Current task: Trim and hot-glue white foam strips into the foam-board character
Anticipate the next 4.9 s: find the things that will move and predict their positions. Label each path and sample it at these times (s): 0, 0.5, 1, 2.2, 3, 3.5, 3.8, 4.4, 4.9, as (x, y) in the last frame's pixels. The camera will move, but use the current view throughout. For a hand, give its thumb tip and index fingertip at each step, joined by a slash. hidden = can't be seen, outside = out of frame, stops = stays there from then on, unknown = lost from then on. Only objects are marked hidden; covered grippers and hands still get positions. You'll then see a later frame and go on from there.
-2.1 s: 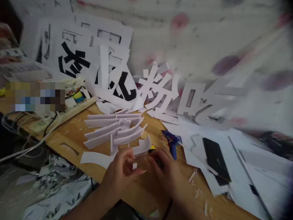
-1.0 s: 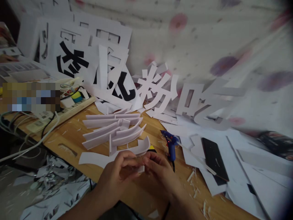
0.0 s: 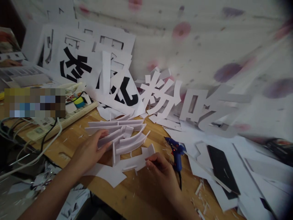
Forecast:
small white foam strip: (141, 166) (152, 164) (156, 163) (153, 180) (160, 161) (127, 154) (128, 156) (116, 154) (117, 148)
white foam-board character with raised walls: (119, 145) (122, 153) (124, 157) (124, 160) (121, 165) (118, 168) (118, 169) (117, 171) (115, 173)
left hand: (110, 141)/(108, 134) (111, 148)/(112, 141) (112, 146)/(117, 138) (116, 142)/(124, 137) (115, 143)/(121, 137) (111, 149)/(120, 137) (112, 149)/(121, 138) (113, 147)/(119, 136) (112, 143)/(118, 133)
right hand: (147, 160)/(148, 164) (154, 155)/(153, 158) (156, 152)/(154, 154) (156, 169)/(152, 172) (163, 155)/(162, 155) (134, 151)/(131, 151) (135, 153)/(133, 153) (122, 152)/(120, 153) (114, 152)/(112, 154)

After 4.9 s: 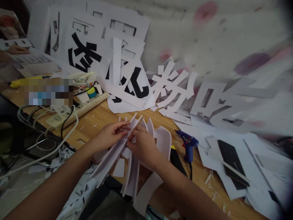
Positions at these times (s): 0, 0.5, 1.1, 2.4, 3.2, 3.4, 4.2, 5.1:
small white foam strip: (135, 136) (135, 131) hidden hidden hidden hidden (152, 134) (170, 143)
left hand: (128, 132)/(132, 123) (130, 133)/(132, 124) (142, 142)/(153, 134) (134, 140)/(144, 126) (132, 143)/(140, 130) (133, 142)/(141, 130) (154, 138)/(153, 130) (180, 137)/(168, 141)
right hand: (130, 140)/(128, 142) (139, 134)/(138, 135) (148, 149)/(147, 150) (145, 149)/(141, 148) (144, 146)/(141, 153) (142, 146)/(143, 151) (156, 136)/(156, 133) (174, 162)/(176, 151)

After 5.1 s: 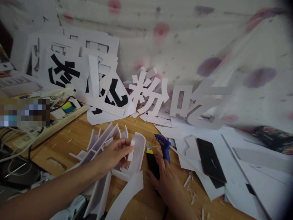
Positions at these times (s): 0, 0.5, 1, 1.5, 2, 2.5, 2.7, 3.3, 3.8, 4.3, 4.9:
small white foam strip: (131, 151) (133, 147) (130, 143) (132, 143) (132, 144) (132, 144) (132, 144) (132, 144) (132, 143) stops
yellow and black utility knife: (152, 164) (154, 172) (143, 154) (140, 160) (140, 159) (139, 159) (140, 159) (140, 160) (141, 159) (143, 156) (141, 158)
left hand: (138, 144)/(132, 149) (140, 143)/(133, 145) (134, 138)/(133, 145) stops
right hand: (151, 169)/(153, 157) (155, 172)/(152, 157) (141, 159)/(139, 153) (140, 163)/(140, 160) (140, 161)/(141, 159) (139, 161)/(140, 159) (139, 160)/(140, 158) (140, 160)/(141, 158) (142, 160)/(141, 158) (145, 158)/(143, 156) (143, 160)/(142, 158)

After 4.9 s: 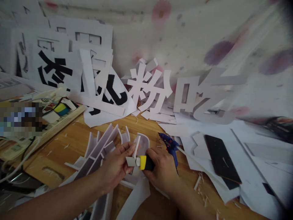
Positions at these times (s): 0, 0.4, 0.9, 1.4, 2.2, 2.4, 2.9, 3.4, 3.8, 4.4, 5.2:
yellow and black utility knife: (146, 163) (146, 161) (146, 160) (146, 160) (145, 163) (144, 163) (145, 160) (148, 156) (144, 161) (145, 160) (148, 156)
left hand: (138, 144)/(135, 152) (138, 145)/(135, 150) (135, 146)/(135, 147) (133, 148)/(134, 148) (136, 148)/(136, 142) (136, 149)/(137, 141) (136, 150)/(137, 141) (136, 149)/(136, 142) (137, 153)/(137, 140) (136, 155)/(136, 142) (137, 150)/(138, 142)
right hand: (147, 165)/(147, 163) (148, 163)/(147, 161) (148, 161)/(148, 159) (149, 161)/(148, 160) (148, 163)/(148, 162) (147, 164)/(146, 163) (149, 161)/(148, 160) (151, 159)/(150, 158) (148, 162)/(147, 161) (148, 162)/(147, 160) (150, 158)/(149, 157)

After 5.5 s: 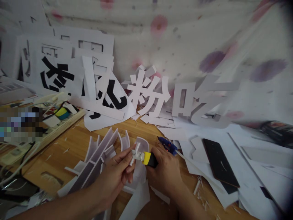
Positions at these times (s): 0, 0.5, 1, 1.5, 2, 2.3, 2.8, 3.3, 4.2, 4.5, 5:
small white foam strip: (135, 154) (133, 159) (129, 158) (131, 157) (130, 160) (131, 158) (130, 161) (131, 159) (129, 163) (130, 163) (130, 158)
yellow and black utility knife: (149, 159) (151, 157) (143, 166) (143, 165) (145, 162) (142, 167) (145, 162) (144, 166) (148, 158) (152, 152) (151, 153)
left hand: (136, 154)/(139, 148) (135, 157)/(137, 151) (130, 160)/(132, 151) (133, 162)/(134, 151) (131, 161)/(133, 151) (133, 164)/(133, 151) (130, 160)/(133, 155) (133, 163)/(134, 152) (131, 161)/(134, 154) (131, 161)/(135, 152) (134, 161)/(130, 152)
right hand: (150, 161)/(150, 161) (152, 159)/(151, 159) (146, 168)/(145, 166) (146, 168)/(144, 166) (147, 165)/(147, 163) (145, 169)/(143, 167) (147, 164)/(146, 163) (146, 168)/(145, 166) (149, 161)/(147, 160) (151, 155)/(148, 151) (150, 155)/(151, 154)

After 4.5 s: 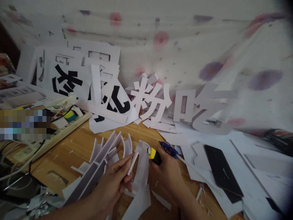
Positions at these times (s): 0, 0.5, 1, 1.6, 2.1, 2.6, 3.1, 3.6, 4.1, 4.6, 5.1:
small white foam strip: (133, 164) (133, 159) (122, 148) (118, 163) (121, 169) (129, 153) (149, 140) (148, 142) (150, 140) (152, 142) (152, 143)
yellow and black utility knife: (154, 156) (153, 157) (155, 160) (161, 183) (162, 186) (163, 189) stops
blue hot glue gun: (169, 150) (169, 150) (169, 150) (169, 150) (169, 150) (169, 150) (170, 153) (177, 152) (175, 163) (174, 164) (173, 165)
left hand: (135, 161)/(138, 154) (138, 162)/(133, 154) (126, 148)/(124, 140) (121, 163)/(122, 163) (119, 171)/(116, 170) (129, 152)/(125, 151) (149, 139)/(147, 138) (145, 143)/(146, 143) (146, 139)/(148, 141) (148, 141)/(150, 143) (148, 142)/(151, 144)
right hand: (153, 158)/(150, 155) (152, 159)/(153, 158) (157, 165)/(153, 160) (153, 170)/(157, 166) (125, 172)/(124, 164) (174, 198)/(177, 204) (173, 164)/(177, 157) (172, 156)/(167, 154) (168, 165)/(164, 164) (166, 168)/(166, 172) (167, 168)/(168, 177)

